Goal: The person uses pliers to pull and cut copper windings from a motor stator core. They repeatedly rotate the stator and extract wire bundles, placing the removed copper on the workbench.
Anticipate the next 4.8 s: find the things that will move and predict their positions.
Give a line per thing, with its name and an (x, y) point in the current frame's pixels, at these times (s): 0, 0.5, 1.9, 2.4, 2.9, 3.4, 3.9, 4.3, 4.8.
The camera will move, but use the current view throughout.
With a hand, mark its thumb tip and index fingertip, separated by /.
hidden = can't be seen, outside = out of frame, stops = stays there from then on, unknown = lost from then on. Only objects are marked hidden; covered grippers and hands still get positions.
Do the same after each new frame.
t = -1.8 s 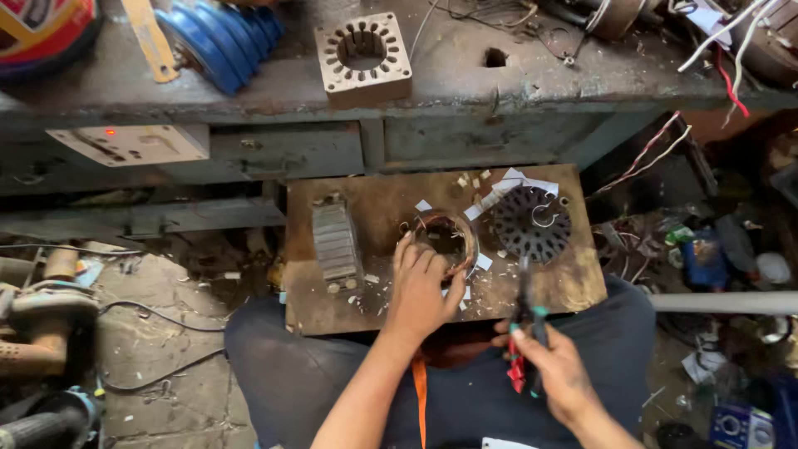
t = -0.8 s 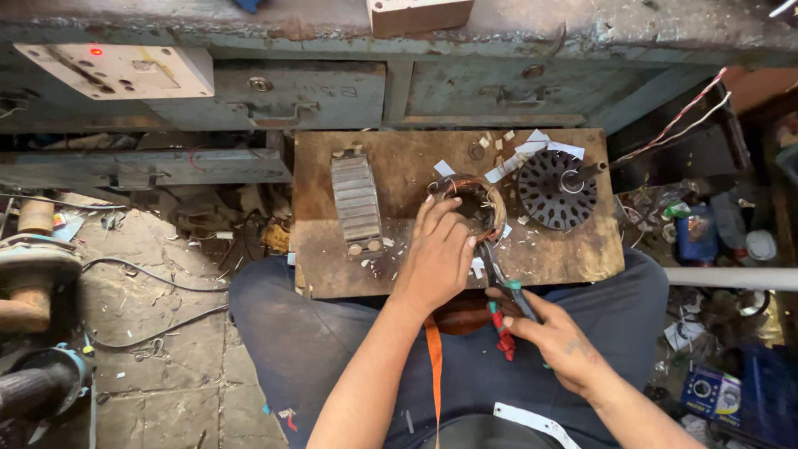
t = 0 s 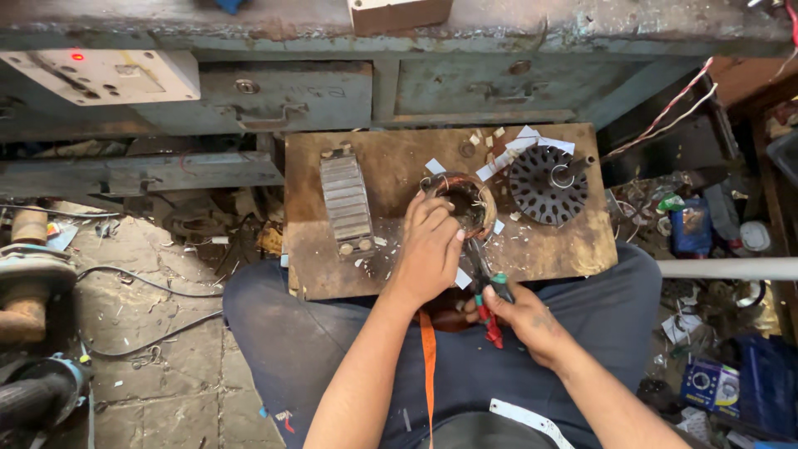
right hand: (488, 289)/(477, 291) (460, 294)/(471, 309) (485, 301)/(482, 290) (465, 286)/(470, 306) (458, 299)/(467, 309) (494, 317)/(472, 298) (482, 300)/(469, 284) (483, 301)/(478, 290) (479, 282)/(474, 285)

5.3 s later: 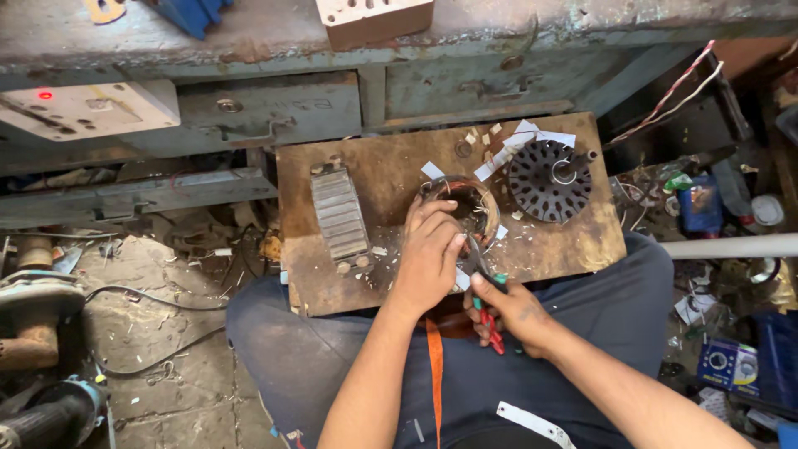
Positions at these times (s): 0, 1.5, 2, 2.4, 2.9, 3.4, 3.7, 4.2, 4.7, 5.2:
round stator with copper windings: (459, 213) (458, 210) (459, 209) (458, 213) (464, 215) (454, 219) (445, 222) stops
pliers with red and green handles: (489, 283) (489, 290) (495, 281) (490, 281) (504, 299) (519, 325) (503, 332) (523, 298) (512, 259) (520, 249)
left hand: (460, 236)/(459, 241) (473, 254)/(463, 241) (470, 254)/(463, 245) (470, 251)/(458, 245) (473, 260)/(475, 218) (449, 269)/(452, 234) (486, 264)/(470, 230) (472, 253)/(456, 240) (480, 255)/(466, 232) (478, 259)/(469, 237)
right hand: (475, 277)/(472, 305) (483, 319)/(469, 291) (494, 290)/(480, 302) (478, 287)/(481, 314) (519, 293)/(515, 322) (529, 338)/(527, 322) (521, 342)/(517, 324) (513, 317)/(516, 296) (520, 284)/(528, 264) (487, 246)/(484, 239)

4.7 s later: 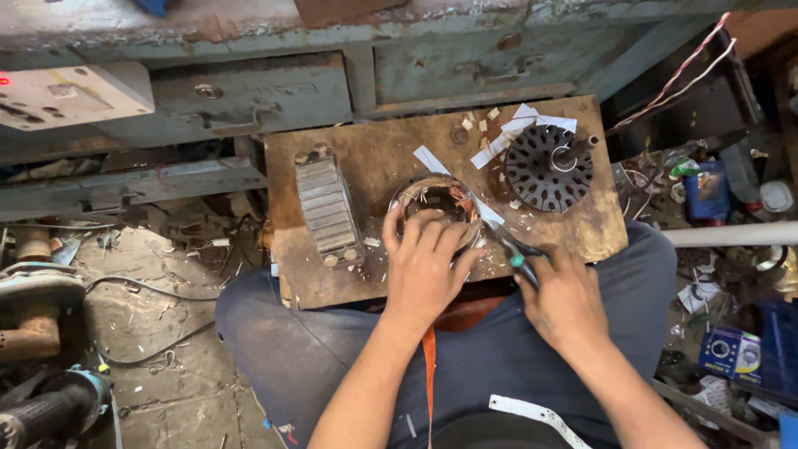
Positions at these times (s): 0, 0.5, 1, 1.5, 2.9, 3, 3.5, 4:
round stator with copper windings: (435, 217) (439, 216) (439, 217) (433, 213) (443, 221) (448, 223) (468, 239) (469, 239)
pliers with red and green handles: (512, 253) (521, 244) (521, 244) (521, 244) (504, 308) (505, 312) (507, 319) (507, 318)
left hand: (478, 250)/(463, 226) (475, 254)/(466, 232) (475, 255)/(465, 231) (463, 250)/(457, 219) (421, 231)/(410, 190) (421, 234)/(418, 191) (448, 255)/(461, 225) (452, 258)/(465, 233)
right hand: (520, 279)/(529, 258) (486, 240)/(484, 232) (485, 238)/(482, 241) (466, 274)/(462, 262) (511, 344)/(504, 329) (511, 347)/(489, 319) (507, 350)/(494, 332) (519, 347)/(500, 329)

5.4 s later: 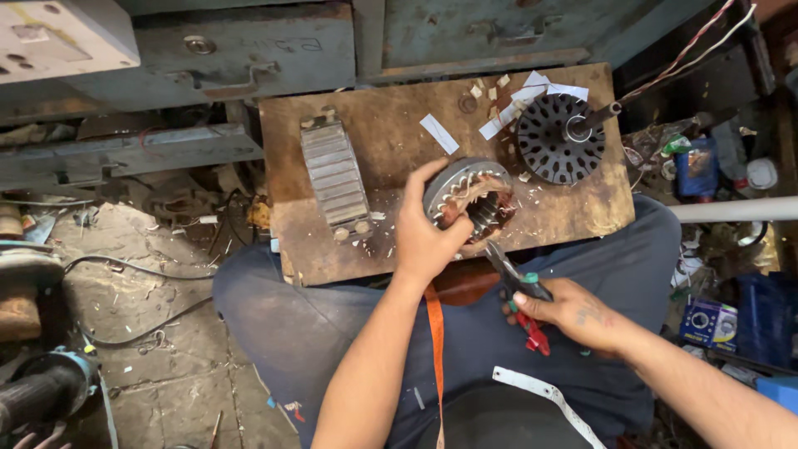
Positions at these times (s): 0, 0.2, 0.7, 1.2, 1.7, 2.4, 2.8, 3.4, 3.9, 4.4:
round stator with copper windings: (470, 206) (473, 205) (460, 200) (464, 196) (459, 209) (482, 219) (483, 226) (479, 219) (457, 214) (473, 227)
pliers with red and green handles: (521, 286) (522, 286) (501, 278) (499, 279) (511, 287) (509, 281) (520, 289) (511, 277) (518, 286) (522, 302)
left hand: (462, 214)/(443, 163) (466, 212)/(446, 163) (448, 204)/(433, 162) (451, 197)/(437, 157) (444, 221)/(432, 164) (475, 250)/(469, 192) (466, 259)/(454, 201) (466, 234)/(440, 177) (445, 240)/(413, 176) (460, 262)/(448, 208)
right hand: (517, 295)/(509, 309) (516, 290)/(506, 303) (480, 296)/(497, 296) (485, 285)/(498, 282) (525, 324)/(506, 270) (513, 300)/(504, 270) (503, 297)/(509, 276) (485, 276)/(488, 264) (507, 293)/(522, 263) (534, 339)/(503, 305)

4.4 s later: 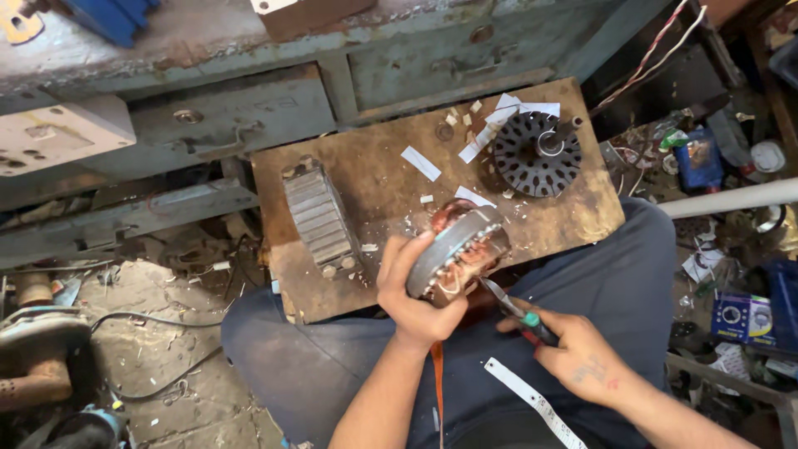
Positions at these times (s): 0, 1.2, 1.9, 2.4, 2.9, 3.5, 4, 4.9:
round stator with copper windings: (458, 251) (454, 246) (450, 228) (474, 221) (442, 219) (436, 214) (440, 219) (446, 218)
pliers with red and green handles: (524, 317) (506, 302) (527, 327) (560, 210) (523, 249) (495, 280) stops
left hand: (450, 285)/(430, 235) (448, 266)/(418, 216) (442, 245)/(406, 195) (472, 261)/(411, 192) (439, 227)/(401, 190) (438, 221)/(393, 187) (435, 231)/(400, 190) (433, 215)/(413, 190)
right hand: (541, 354)/(507, 321) (478, 311)/(476, 295) (491, 344)/(489, 329) (505, 229)/(532, 194) (523, 282)/(544, 264) (514, 318)/(496, 270) (502, 306)/(501, 277) (484, 294)/(489, 303)

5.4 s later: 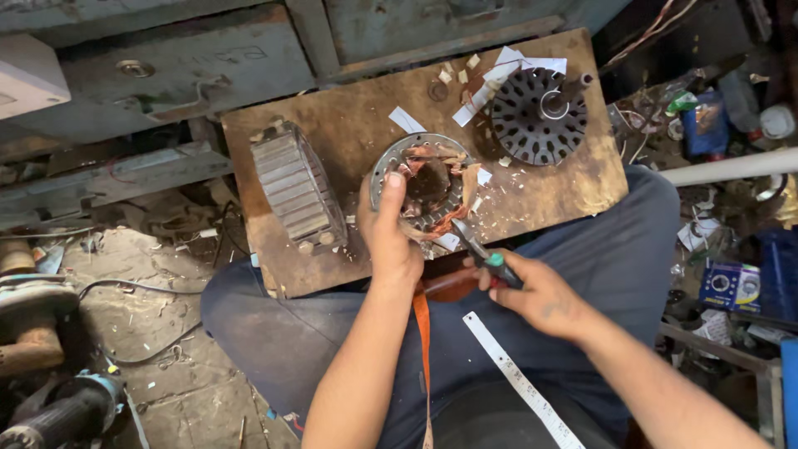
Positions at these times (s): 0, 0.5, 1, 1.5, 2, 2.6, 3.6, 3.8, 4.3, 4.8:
round stator with copper windings: (424, 186) (424, 190) (419, 191) (423, 201) (437, 221) (413, 200) (414, 202) (419, 206) (428, 213) (428, 218)
pliers with red and green handles: (487, 258) (495, 259) (493, 262) (488, 261) (489, 283) (502, 266) (497, 283) (498, 285) (499, 282) (493, 276)
left hand: (393, 180)/(395, 166) (402, 183)/(393, 165) (391, 182)/(391, 168) (380, 194)/(393, 181) (379, 227)/(411, 210) (365, 205)/(385, 193) (380, 205)/(381, 170) (395, 213)/(374, 166) (411, 232)/(385, 173) (403, 224)/(386, 181)
right hand: (495, 294)/(473, 266) (496, 287)/(488, 277) (503, 287)/(494, 277) (468, 276)/(469, 271) (461, 277)/(464, 254) (518, 300)/(509, 277) (505, 322)/(481, 265) (501, 320)/(481, 268) (487, 298)/(492, 268) (469, 279)/(468, 270)

